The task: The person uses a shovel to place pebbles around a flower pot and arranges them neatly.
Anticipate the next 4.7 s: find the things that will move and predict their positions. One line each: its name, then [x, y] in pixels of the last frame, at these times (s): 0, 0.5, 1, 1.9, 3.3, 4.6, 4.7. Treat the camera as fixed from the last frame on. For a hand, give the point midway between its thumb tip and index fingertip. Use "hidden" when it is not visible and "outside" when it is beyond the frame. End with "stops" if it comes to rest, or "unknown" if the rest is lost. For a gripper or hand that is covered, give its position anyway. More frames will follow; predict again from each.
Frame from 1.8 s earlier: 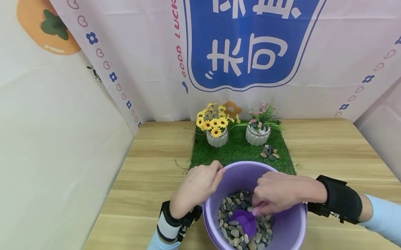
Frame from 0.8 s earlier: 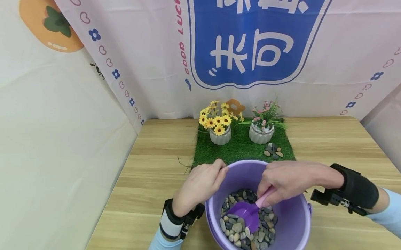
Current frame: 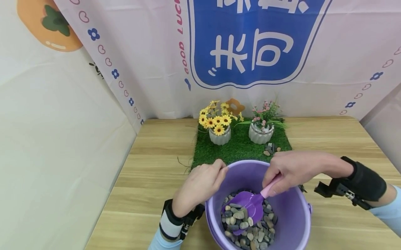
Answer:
purple shovel with pink handle: [253, 203] [257, 194] [259, 191] [265, 170] [263, 141] [258, 146] [258, 146]
scoopful of gray and tan pebbles: [237, 217] [239, 207] [241, 203] [246, 178] [243, 142] [242, 145] [242, 146]
right hand: [263, 195] [271, 187] [273, 183] [278, 164] [274, 141] [266, 148] [266, 149]

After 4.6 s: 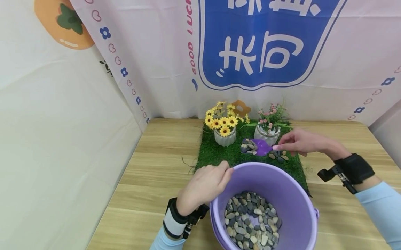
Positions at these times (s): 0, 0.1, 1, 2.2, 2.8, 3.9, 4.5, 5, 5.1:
purple shovel with pink handle: [264, 148] [264, 148] [264, 150] [272, 149] [277, 150] [298, 150] [308, 148] stops
right hand: [272, 150] [272, 151] [270, 152] [278, 152] [283, 152] [308, 153] [324, 152] [328, 151] [330, 150]

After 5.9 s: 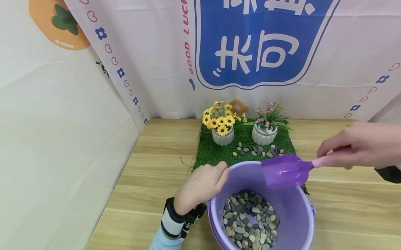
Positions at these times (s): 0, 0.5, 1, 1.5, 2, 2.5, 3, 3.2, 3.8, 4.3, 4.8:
purple shovel with pink handle: [294, 169] [279, 187] [276, 192] [268, 205] [262, 201] [257, 193] [253, 194] [252, 195] [252, 199] [249, 203] [249, 214]
right hand: [316, 164] [293, 181] [289, 186] [278, 194] [269, 192] [259, 185] [255, 186] [254, 186] [255, 191] [255, 195] [257, 204]

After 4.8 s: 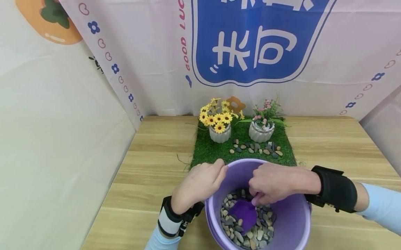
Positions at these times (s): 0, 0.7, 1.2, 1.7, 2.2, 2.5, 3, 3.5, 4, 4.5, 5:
purple shovel with pink handle: [246, 212] [248, 214] [249, 215] [247, 215] [248, 214] [249, 213] [251, 212] [253, 209] [257, 201] [258, 189] [260, 173]
scoopful of gray and tan pebbles: hidden hidden hidden hidden [235, 228] [234, 227] [233, 225] [234, 221] [238, 211] [239, 197] [242, 181]
right hand: [254, 202] [257, 204] [256, 204] [255, 204] [256, 205] [257, 202] [263, 201] [268, 198] [273, 190] [274, 177] [277, 163]

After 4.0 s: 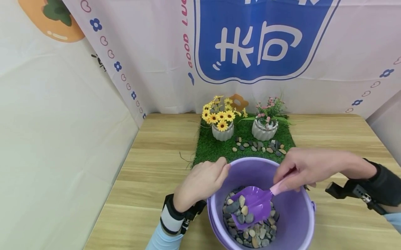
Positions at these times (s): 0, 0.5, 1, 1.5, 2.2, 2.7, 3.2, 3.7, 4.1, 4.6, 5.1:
purple shovel with pink handle: [259, 201] [261, 188] [263, 172] [264, 154] [264, 137] [260, 137] [251, 145] [245, 145] stops
scoopful of gray and tan pebbles: [240, 210] [241, 196] [243, 180] [243, 159] [244, 138] [242, 138] [235, 145] [231, 146] [228, 148] stops
right hand: [277, 190] [277, 176] [280, 162] [280, 148] [278, 135] [274, 137] [264, 145] [255, 146] [252, 148] stops

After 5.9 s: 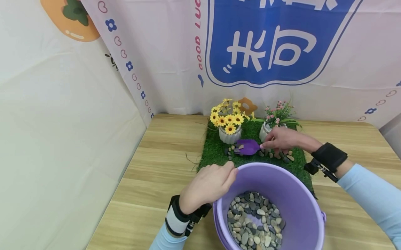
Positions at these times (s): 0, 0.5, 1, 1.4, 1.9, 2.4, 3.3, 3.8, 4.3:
purple shovel with pink handle: [252, 147] [263, 146] [275, 151] [290, 134] [302, 143] [306, 183] [272, 206] [267, 200] [263, 193]
right hand: [258, 148] [270, 148] [285, 153] [305, 137] [327, 147] [330, 189] [277, 197] [268, 190] [265, 184]

